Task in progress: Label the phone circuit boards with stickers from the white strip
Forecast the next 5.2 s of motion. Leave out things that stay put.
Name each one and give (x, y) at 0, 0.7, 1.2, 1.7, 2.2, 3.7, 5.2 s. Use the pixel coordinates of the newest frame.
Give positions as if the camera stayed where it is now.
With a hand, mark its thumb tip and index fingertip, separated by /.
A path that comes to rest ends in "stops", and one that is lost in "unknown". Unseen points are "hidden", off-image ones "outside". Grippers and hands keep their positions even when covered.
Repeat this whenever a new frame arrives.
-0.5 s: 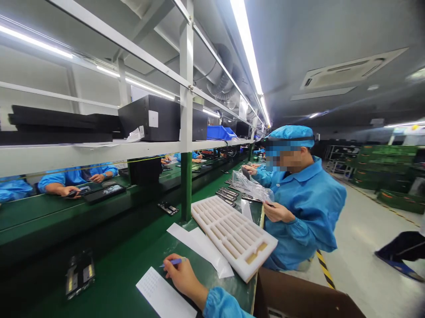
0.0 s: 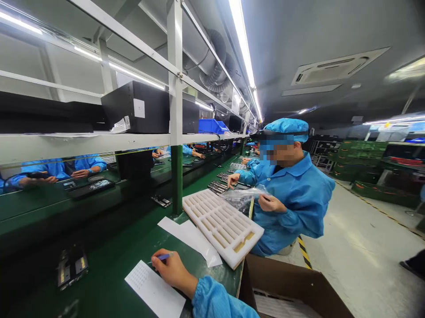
purple tweezers: (161, 258) (164, 263) (168, 260) (168, 260) (169, 261) (136, 287) (111, 307)
right hand: (154, 258)/(151, 262) (151, 267)/(152, 272) (153, 266)/(157, 272) (153, 267)/(156, 271) (154, 266)/(157, 272) (113, 302)/(119, 302) outside

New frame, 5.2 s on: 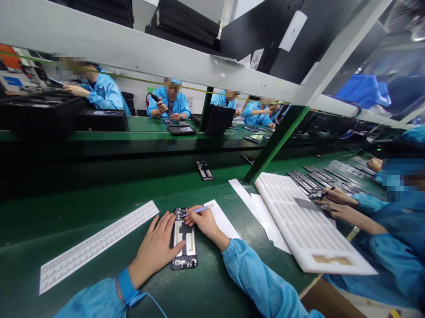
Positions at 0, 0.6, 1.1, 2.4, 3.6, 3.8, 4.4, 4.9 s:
purple tweezers: (198, 210) (199, 210) (197, 208) (155, 207) stops
left hand: (182, 241)/(177, 217) (182, 241)/(178, 217) (167, 236)/(163, 215) (141, 248)/(137, 236) stops
right hand: (186, 210)/(187, 212) (186, 212)/(187, 213) (188, 206)/(188, 208) (140, 217)/(140, 217) stops

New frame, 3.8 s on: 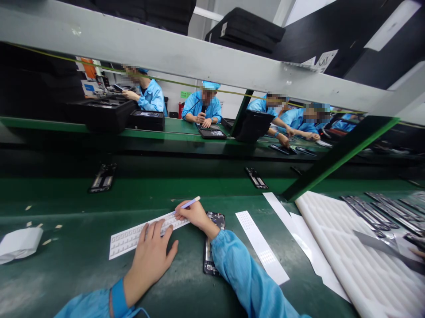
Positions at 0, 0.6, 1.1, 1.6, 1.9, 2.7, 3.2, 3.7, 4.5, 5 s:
purple tweezers: (189, 204) (188, 204) (188, 204) (196, 199) (251, 255) (251, 282) (251, 279) (251, 279) (244, 279) (245, 275)
left hand: (175, 240)/(172, 228) (174, 240)/(172, 228) (174, 240)/(172, 227) (174, 239)/(171, 226) (190, 261)/(192, 246) (207, 287)/(211, 267) (208, 287)/(212, 267) (207, 286)/(215, 265) (207, 286)/(212, 266) (207, 285)/(211, 267)
right hand: (176, 211)/(176, 211) (176, 211)/(176, 211) (175, 211)/(176, 210) (184, 197)/(185, 198) (231, 242)/(228, 243) (231, 267)/(225, 267) (231, 267)/(225, 266) (231, 267)/(225, 266) (226, 271)/(222, 268) (226, 268)/(222, 267)

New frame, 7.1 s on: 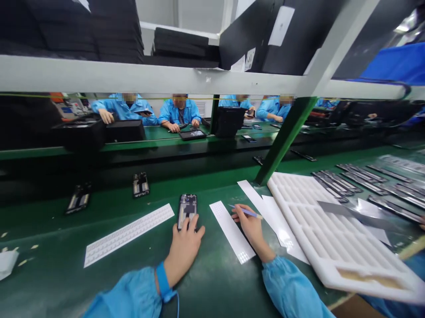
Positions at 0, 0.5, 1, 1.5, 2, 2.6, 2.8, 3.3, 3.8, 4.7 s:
purple tweezers: (246, 212) (244, 210) (245, 212) (242, 212) (243, 212) (242, 211) (245, 211) (221, 216) (214, 219) (207, 215)
open black phone with circuit board: (188, 213) (200, 173) stops
open black phone with circuit board: (141, 184) (145, 182) (170, 207) (201, 236) stops
left hand: (197, 233)/(203, 229) (165, 180)/(158, 173) unknown
right hand: (237, 204)/(235, 206) (234, 204)/(232, 206) (231, 207)/(231, 209) (231, 213)/(230, 213) (231, 212)/(231, 212) (230, 211)/(229, 213) (231, 209)/(230, 211) (208, 214)/(208, 215) (202, 219)/(201, 219) (194, 213)/(195, 210)

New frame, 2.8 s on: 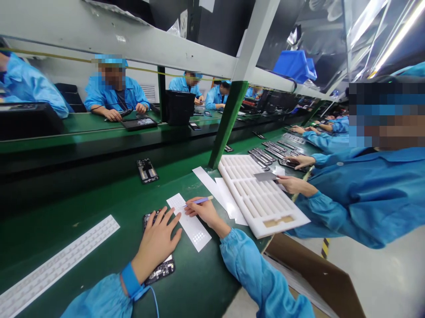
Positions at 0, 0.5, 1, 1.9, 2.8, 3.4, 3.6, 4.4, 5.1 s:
purple tweezers: (200, 201) (176, 213) (170, 219) (159, 219) (95, 232) (94, 232) (97, 226) (106, 230) (186, 265)
left hand: (179, 228)/(182, 214) (151, 246)/(143, 223) (154, 248)/(146, 226) (123, 262)/(120, 247) (76, 287)/(68, 267) (74, 286)/(68, 268) (74, 286)/(67, 267) (70, 288)/(68, 266) (146, 298)/(154, 274)
right hand: (187, 203)/(187, 204) (161, 217)/(162, 216) (155, 224)/(155, 224) (140, 223)/(143, 217) (77, 249)/(77, 247) (64, 250)/(75, 244) (69, 244)/(78, 240) (77, 240)/(87, 238) (165, 269)/(166, 267)

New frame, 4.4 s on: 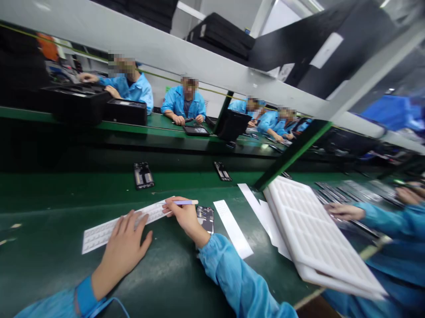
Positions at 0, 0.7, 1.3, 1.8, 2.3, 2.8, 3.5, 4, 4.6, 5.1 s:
purple tweezers: (183, 202) (237, 261) (235, 263) (234, 263) (232, 263) (231, 265) (230, 259) (230, 259) (246, 241) (249, 216)
open black phone with circuit board: (205, 226) (205, 226) (205, 226) (205, 226) (205, 226) (205, 226) (205, 226) (205, 226) (214, 234) (205, 195)
left hand: (150, 232)/(150, 216) (198, 269)/(206, 254) (200, 274)/(204, 252) (198, 272)/(207, 257) (198, 271)/(204, 256) (198, 272)/(203, 257) (201, 273)/(204, 250) (200, 272)/(204, 250) (211, 268)/(212, 243) (195, 205)/(197, 205)
right hand: (168, 201)/(168, 202) (221, 254)/(216, 254) (218, 254)/(213, 255) (217, 254)/(213, 255) (216, 258)/(213, 255) (215, 258)/(212, 257) (216, 255)/(211, 256) (217, 253)/(213, 254) (236, 233)/(228, 231) (243, 208)/(236, 210)

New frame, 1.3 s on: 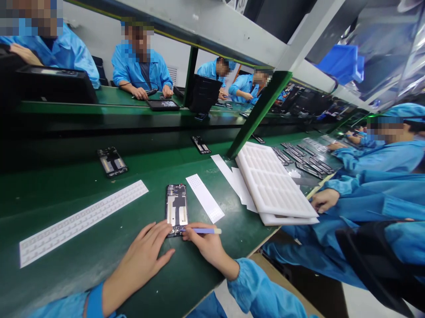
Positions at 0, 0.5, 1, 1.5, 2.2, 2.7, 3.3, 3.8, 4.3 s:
purple tweezers: (203, 231) (203, 230) (201, 231) (201, 233) (199, 228) (199, 228) (213, 209) (218, 185) (217, 182)
open black phone with circuit board: (176, 209) (176, 209) (176, 209) (176, 209) (176, 209) (176, 209) (179, 211) (162, 175) (147, 140)
left hand: (172, 249)/(174, 229) (170, 248)/(178, 232) (170, 247)/(175, 232) (170, 248)/(174, 234) (172, 248)/(174, 227) (172, 247)/(174, 227) (182, 240)/(181, 219) (162, 186)/(165, 186) unknown
right hand: (186, 228)/(184, 229) (186, 228)/(184, 229) (185, 232)/(183, 229) (185, 231)/(182, 231) (184, 230)/(181, 230) (186, 227)/(183, 228) (201, 205)/(197, 204) (211, 179)/(206, 182) (208, 179)/(204, 181)

